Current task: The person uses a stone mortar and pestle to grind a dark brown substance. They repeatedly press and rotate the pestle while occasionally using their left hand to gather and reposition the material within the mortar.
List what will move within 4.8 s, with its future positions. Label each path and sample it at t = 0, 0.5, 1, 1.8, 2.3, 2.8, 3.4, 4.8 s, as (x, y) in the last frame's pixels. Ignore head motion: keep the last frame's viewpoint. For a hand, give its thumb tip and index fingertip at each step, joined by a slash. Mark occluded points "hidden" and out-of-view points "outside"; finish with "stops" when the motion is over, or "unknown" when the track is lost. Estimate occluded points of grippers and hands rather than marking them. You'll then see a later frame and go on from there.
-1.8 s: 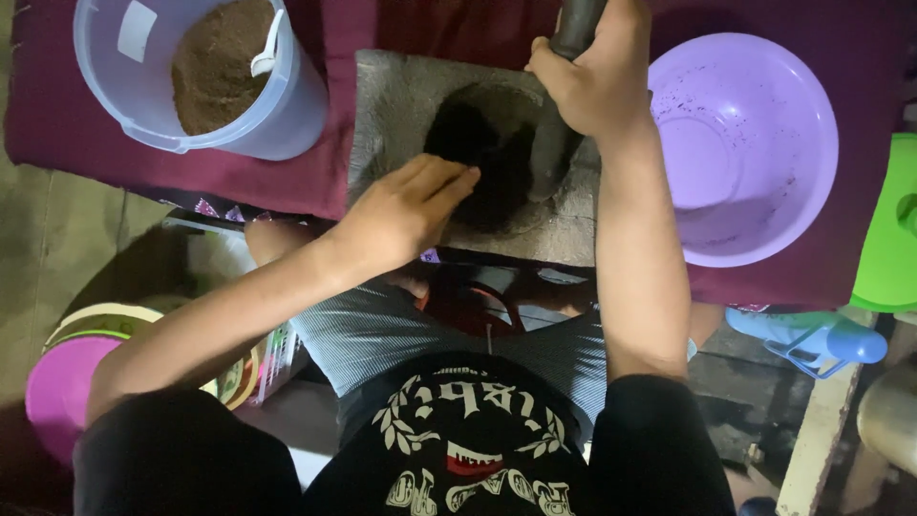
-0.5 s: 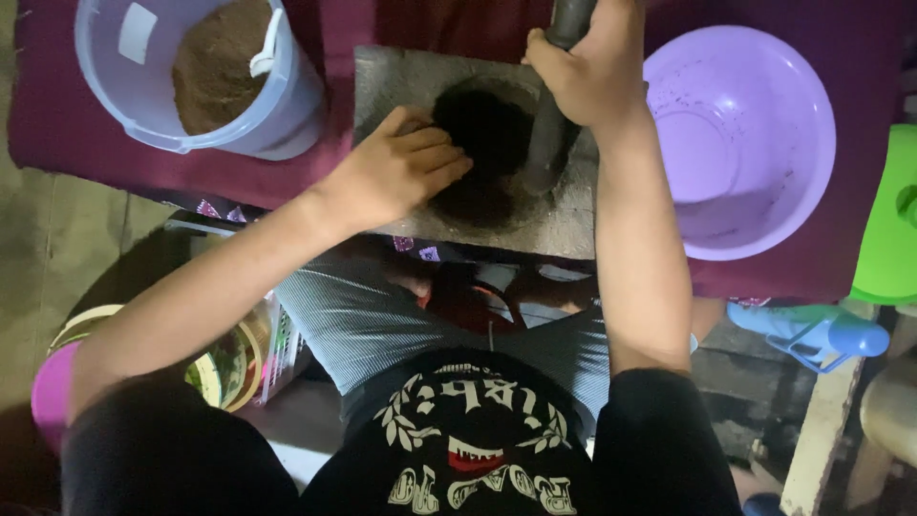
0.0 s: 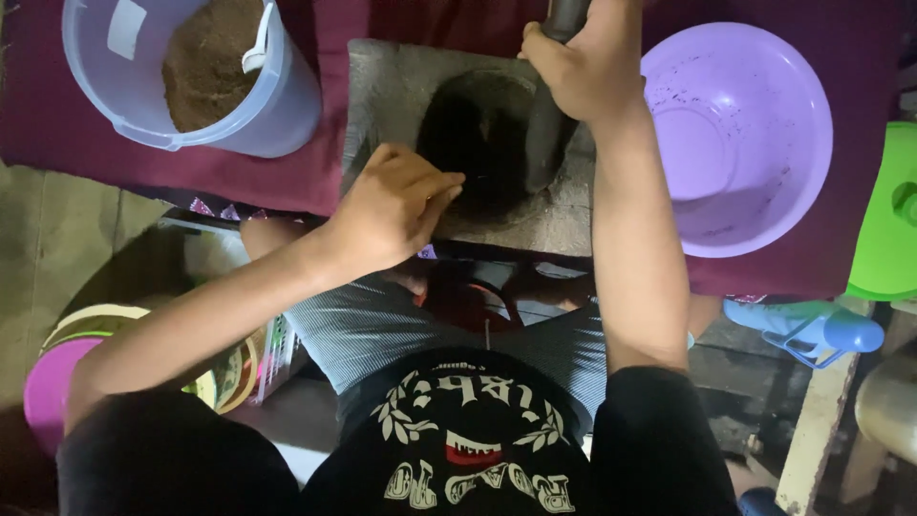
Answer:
metal spoon: (466, 178) (487, 137) (475, 163) (442, 119) (457, 126) (472, 131) hidden (445, 130)
left hand: (455, 196)/(462, 183) (458, 171)/(483, 154) (445, 196)/(466, 182) (423, 147)/(443, 132) (439, 150)/(450, 137) (429, 165)/(464, 140) (453, 168)/(472, 154) (435, 149)/(446, 142)
right hand: (531, 27)/(560, 35) (532, 26)/(557, 4) (530, 26)/(564, 12) (530, 25)/(565, 26) (528, 22)/(561, 1) (530, 24)/(562, 16) (527, 24)/outside (530, 28)/(560, 2)

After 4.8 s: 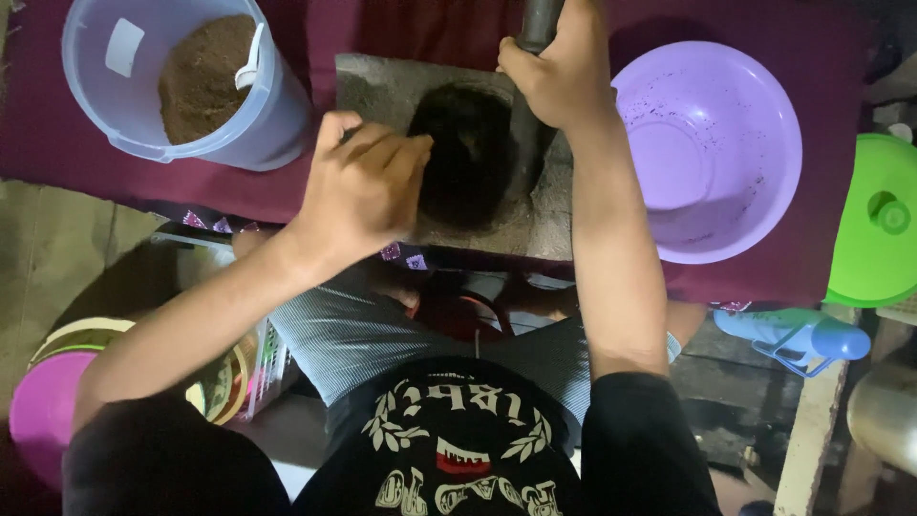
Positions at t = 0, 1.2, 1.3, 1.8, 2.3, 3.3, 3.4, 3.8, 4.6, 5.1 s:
metal spoon: (428, 138) hidden hidden hidden (443, 206) hidden hidden hidden hidden hidden
left hand: (419, 156)/(430, 149) (438, 164)/(470, 152) (441, 176)/(475, 163) (459, 212)/(482, 187) (416, 224)/(433, 212) (415, 173)/(426, 180) (397, 166)/(419, 174) (396, 195)/(396, 200) (456, 161)/(437, 168) (459, 182)/(451, 175)
right hand: (509, 43)/(535, 19) (508, 42)/(528, 24) (507, 41)/(524, 16) (509, 41)/(535, 45) (508, 40)/(518, 42) (507, 42)/(520, 38) (508, 41)/(515, 35) (509, 42)/(520, 43) (508, 41)/(526, 44) (508, 44)/(534, 57)

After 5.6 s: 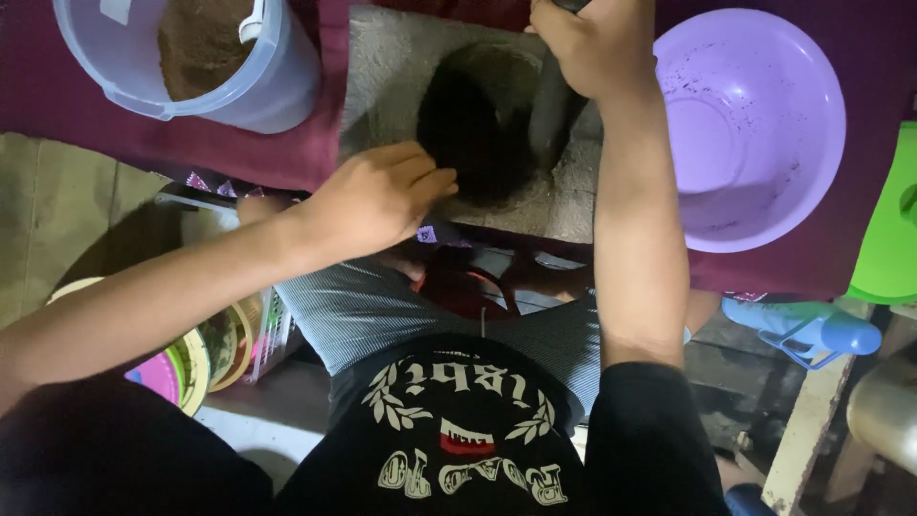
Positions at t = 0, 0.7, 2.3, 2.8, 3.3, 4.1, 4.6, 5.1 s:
metal spoon: hidden (456, 83) hidden hidden (464, 147) (448, 153) (437, 156) (441, 126)
left hand: (449, 188)/(450, 182) (451, 108)/(445, 87) (447, 101)/(426, 108) (468, 108)/(449, 120) (466, 153)/(464, 150) (473, 134)/(478, 132) (427, 161)/(434, 147) (431, 144)/(457, 141)
right hand: (544, 7)/(570, 18) (547, 6)/(563, 26) outside/(562, 10) (543, 2)/(562, 7) (541, 2)/outside (540, 1)/(571, 10) outside (536, 4)/outside

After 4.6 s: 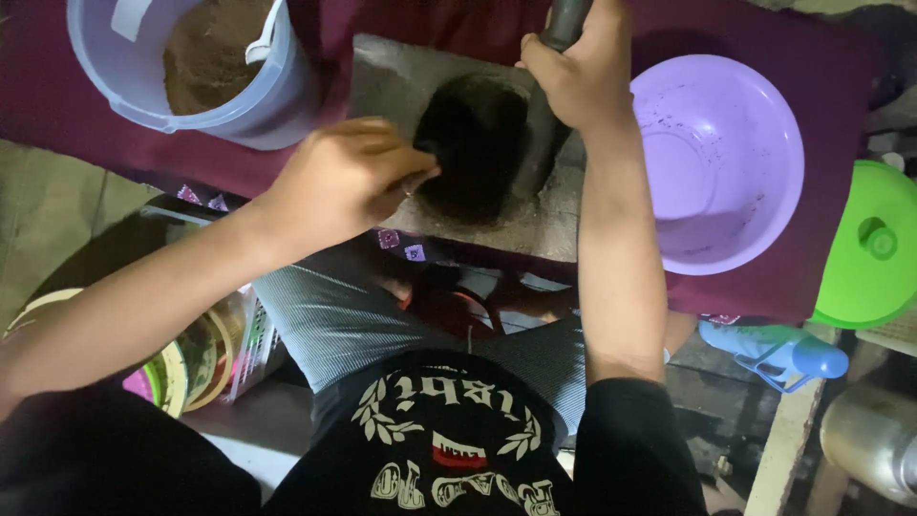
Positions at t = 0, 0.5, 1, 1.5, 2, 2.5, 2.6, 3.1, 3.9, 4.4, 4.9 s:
metal spoon: (434, 172) (438, 145) (442, 117) (450, 110) (458, 102) (467, 95) (463, 103) (447, 143) (434, 115) hidden hidden
left hand: (424, 176)/(431, 163) (426, 162)/(451, 160) (429, 129)/(437, 128) (450, 167)/(455, 163) (441, 150)/(456, 148) (458, 106)/(455, 97) (461, 109)/(462, 100) (443, 154)/(451, 145) (435, 112)/(431, 110) (439, 168)/(461, 155) (449, 167)/(444, 165)
right hand: (529, 35)/(556, 36) (527, 39)/(555, 30) (529, 41)/(553, 7) (529, 43)/(548, 3) (527, 40)/(554, 12) (529, 39)/(558, 15) (530, 38)/(554, 4) (527, 40)/outside (528, 41)/(552, 0) (527, 39)/outside (526, 35)/outside

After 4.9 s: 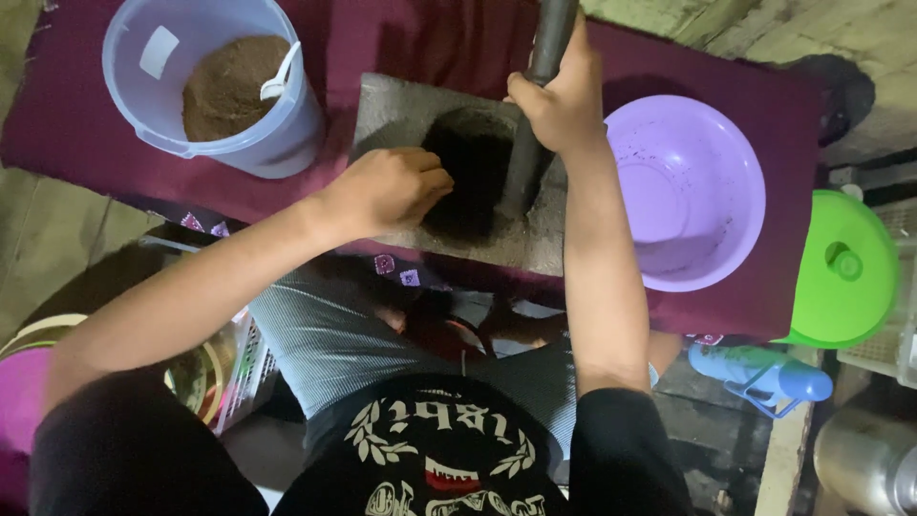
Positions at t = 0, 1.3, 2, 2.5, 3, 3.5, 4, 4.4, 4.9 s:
left hand: (447, 190)/(442, 188) (428, 195)/(460, 180) (441, 192)/(474, 183) (440, 181)/(466, 175) (457, 177)/(481, 167) (451, 201)/(459, 188) (422, 174)/(455, 157) (439, 176)/(459, 165) (418, 203)/(453, 186)
right hand: (514, 75)/(532, 33) (512, 73)/(533, 39) (515, 74)/(537, 9) (513, 74)/(534, 11) (515, 75)/(533, 13) (515, 73)/outside (515, 73)/(533, 12) (515, 75)/(532, 16) (513, 76)/(536, 7)

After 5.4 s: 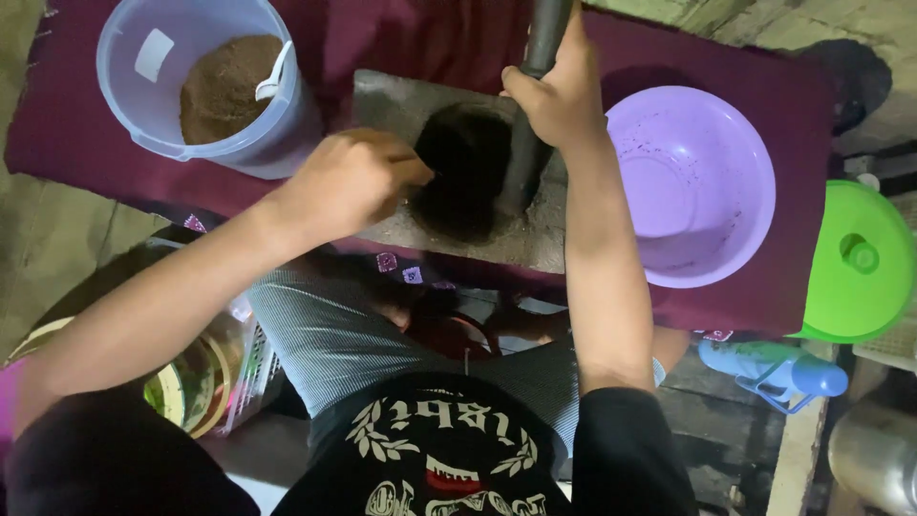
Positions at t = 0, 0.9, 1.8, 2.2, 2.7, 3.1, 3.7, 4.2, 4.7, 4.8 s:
metal spoon: hidden hidden hidden (466, 176) (457, 141) hidden hidden hidden (413, 79) (418, 75)
left hand: (393, 183)/(429, 174) (440, 187)/(464, 180) (432, 167)/(464, 151) (454, 186)/(463, 179) (445, 162)/(454, 151) (440, 228)/(470, 211) (418, 182)/(447, 168) (437, 172)/(445, 166) (417, 9)/(423, 39) (448, 18)/(458, 12)
right hand: (510, 67)/(528, 5) (511, 67)/outside (510, 72)/outside (513, 72)/outside (513, 71)/outside (511, 73)/outside (510, 70)/outside (513, 73)/outside (510, 70)/outside (511, 67)/(536, 1)

